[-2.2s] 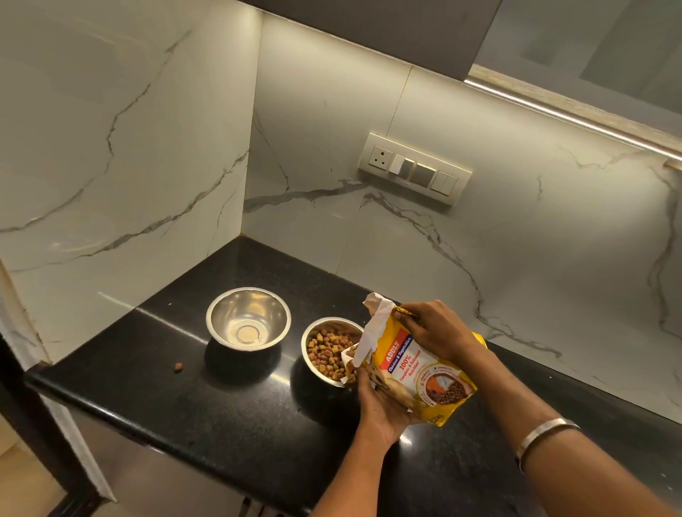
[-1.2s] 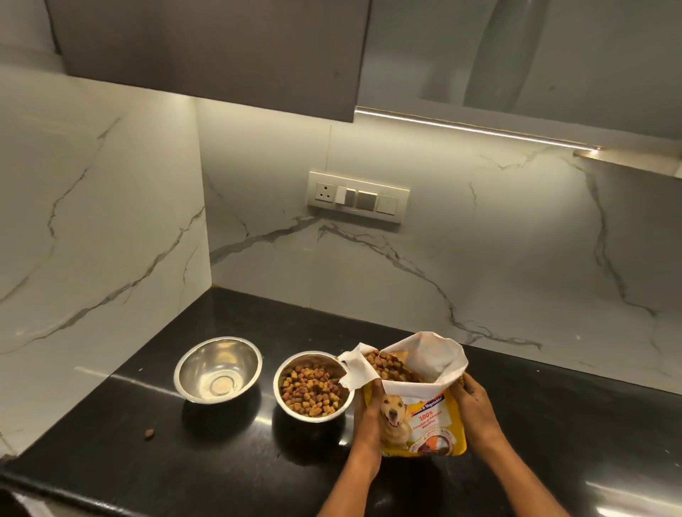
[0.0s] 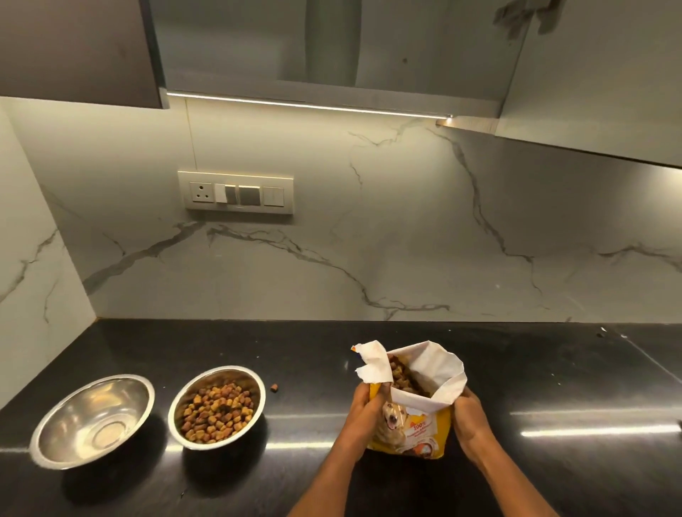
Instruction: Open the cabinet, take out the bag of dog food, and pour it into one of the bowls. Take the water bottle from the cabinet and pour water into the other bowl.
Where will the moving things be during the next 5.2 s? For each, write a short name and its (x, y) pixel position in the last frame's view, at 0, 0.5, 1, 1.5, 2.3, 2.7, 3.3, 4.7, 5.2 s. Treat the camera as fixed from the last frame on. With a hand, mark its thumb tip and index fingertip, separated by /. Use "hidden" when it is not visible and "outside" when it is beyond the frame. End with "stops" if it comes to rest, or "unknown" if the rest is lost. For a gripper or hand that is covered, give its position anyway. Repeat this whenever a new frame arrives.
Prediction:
green water bottle: (332, 32) (332, 32) (332, 32) (332, 32) (332, 32) (337, 5) outside (221, 74) (134, 235)
left hand: (393, 377)/(382, 374) (394, 384)/(377, 374) (357, 367)/(342, 346) (337, 216)/(330, 193) (297, 36)/(282, 27) (296, 26)/(289, 49) (296, 12)/(297, 41) (147, 117)/(176, 134) (49, 297)/(94, 294)
right hand: (442, 393)/(437, 376) (453, 391)/(458, 370) (466, 343)/(464, 318) (391, 174)/(374, 142) (337, 30)/(352, 4) (299, 25)/(358, 18) (291, 17)/(349, 8) (135, 123)/(239, 96) (26, 320)/(145, 254)

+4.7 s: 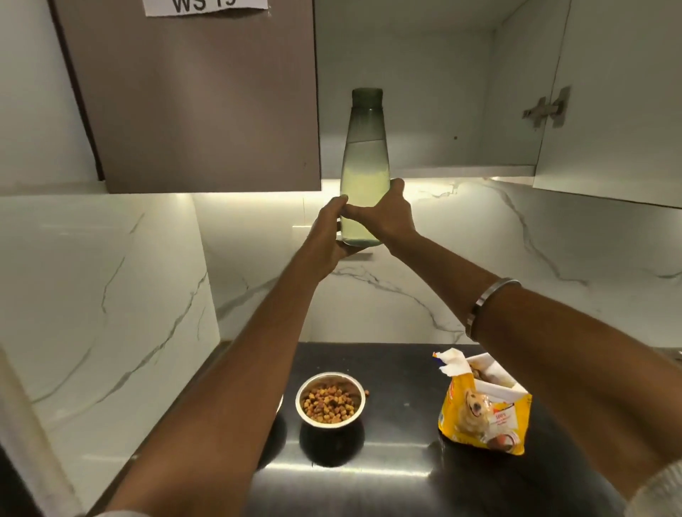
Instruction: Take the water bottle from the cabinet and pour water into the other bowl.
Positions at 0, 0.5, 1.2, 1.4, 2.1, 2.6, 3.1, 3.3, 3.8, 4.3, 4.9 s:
green water bottle: (365, 172) (312, 265) (262, 373) (265, 386) (268, 416) (273, 422) (272, 427) (272, 430) (272, 435) (275, 437) (282, 434)
left hand: (347, 199)/(355, 206) (293, 291)/(307, 292) (246, 391)/(266, 396) (249, 406)/(267, 407) (256, 430)/(276, 428) (263, 435)/(282, 432) (262, 434)/(279, 434) (261, 437)/(279, 437) (262, 444)/(280, 445) (264, 442)/(280, 444) (269, 440)/(286, 443)
right hand: (339, 203)/(381, 183) (286, 302)/(328, 271) (233, 406)/(277, 371) (235, 424)/(278, 388) (241, 451)/(280, 411) (253, 458)/(287, 421) (257, 463)/(289, 428) (259, 466)/(289, 432) (258, 472)/(289, 438) (264, 470)/(293, 434) (267, 467)/(296, 431)

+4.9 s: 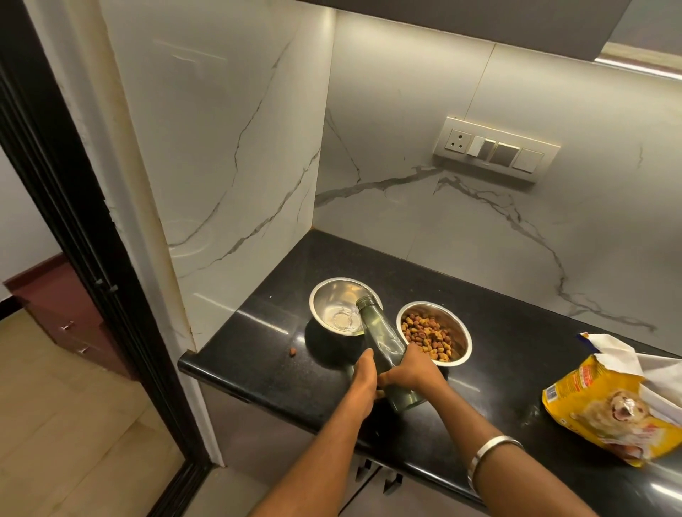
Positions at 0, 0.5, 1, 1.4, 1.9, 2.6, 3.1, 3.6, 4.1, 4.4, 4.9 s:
green water bottle: (389, 353) (393, 354) (393, 353) (397, 352) (405, 350) (405, 347) (407, 349) (407, 349) (407, 350) (405, 350) (398, 343)
left hand: (370, 352)/(381, 358) (374, 352)/(385, 356) (376, 349)/(391, 355) (378, 341)/(392, 349) (389, 329)/(390, 334) (387, 324)/(387, 330) (386, 327)/(387, 332) (386, 327)/(386, 333) (387, 326)/(389, 333) (387, 326)/(387, 333) (382, 322)/(378, 326)
right hand: (374, 381)/(402, 354) (381, 380)/(406, 354) (384, 380)/(407, 353) (388, 378)/(409, 351) (396, 375)/(419, 347) (398, 371)/(418, 345) (399, 375)/(418, 346) (400, 375)/(418, 348) (399, 377)/(416, 348) (399, 377)/(418, 346) (391, 370)/(413, 341)

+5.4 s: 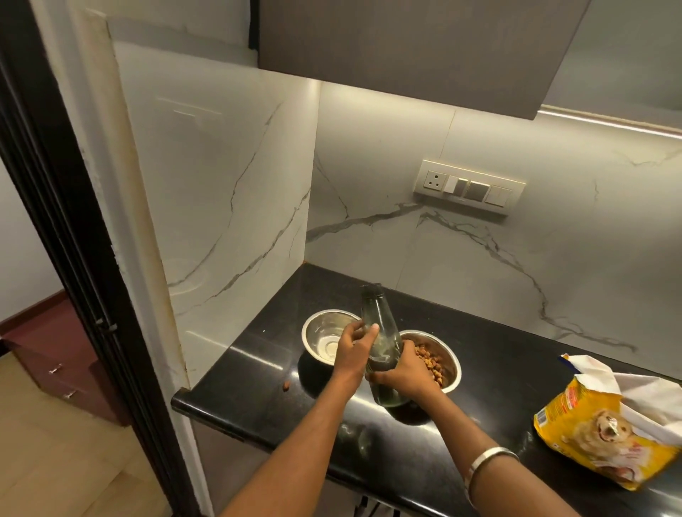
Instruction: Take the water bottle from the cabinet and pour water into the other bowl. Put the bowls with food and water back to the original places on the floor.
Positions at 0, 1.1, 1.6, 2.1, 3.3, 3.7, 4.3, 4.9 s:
green water bottle: (382, 345) (550, 394) (541, 403) stops
left hand: (379, 327)/(371, 322) (561, 395)/(554, 368) (545, 406)/(547, 380) (539, 420)/(529, 382) (352, 376)/(350, 380) (331, 358)/(322, 354) (329, 362)/(316, 350) (323, 361)/(311, 348)
right hand: (369, 377)/(394, 349) (514, 405)/(556, 392) (510, 412)/(542, 402) (522, 414)/(569, 401) (452, 393)/(456, 401) (439, 386)/(446, 386) (432, 382)/(440, 377) (432, 374)/(440, 367)

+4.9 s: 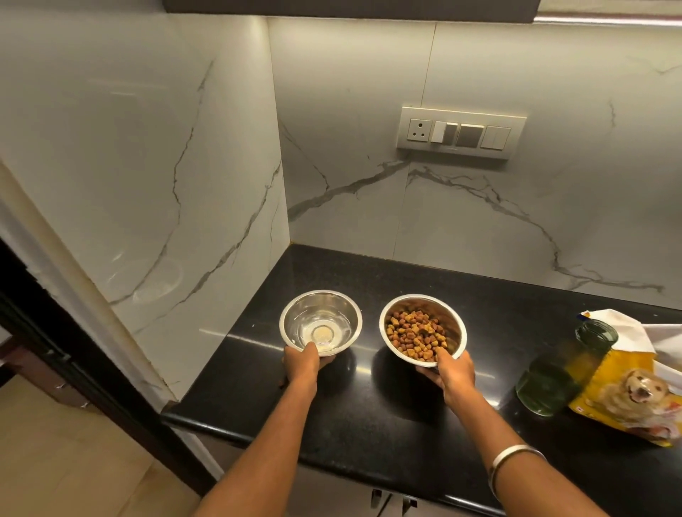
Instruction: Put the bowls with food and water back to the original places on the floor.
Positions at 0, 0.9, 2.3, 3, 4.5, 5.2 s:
steel bowl with kibble: (423, 330) (359, 339) outside outside outside outside
steel water bowl: (321, 323) (234, 378) outside outside outside outside
left hand: (317, 352)/(304, 338) (234, 415)/(218, 400) outside outside outside outside
right hand: (437, 352)/(445, 341) (382, 363)/(384, 345) outside outside outside outside

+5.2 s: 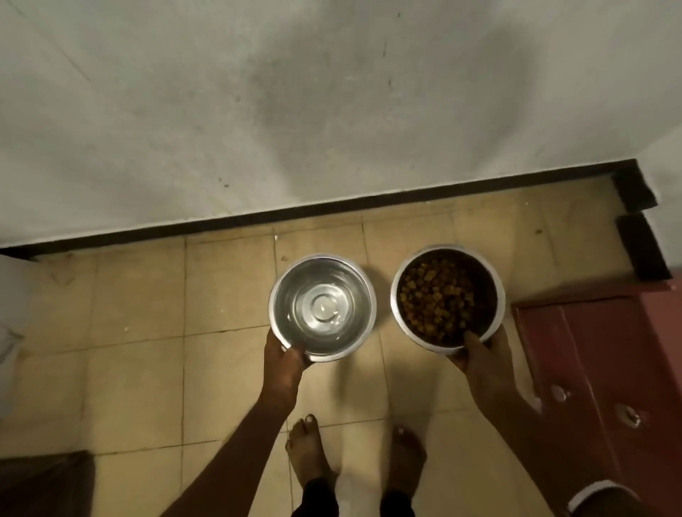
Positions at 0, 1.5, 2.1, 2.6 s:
steel bowl with kibble: (448, 300) (406, 320) stops
steel water bowl: (322, 308) (334, 322) stops
left hand: (309, 335)/(299, 313) (323, 342)/(317, 327) (324, 340)/(314, 330) (319, 338)/(311, 340)
right hand: (462, 333)/(477, 305) (414, 341)/(426, 327) (413, 341)/(424, 331) (425, 335)/(436, 333)

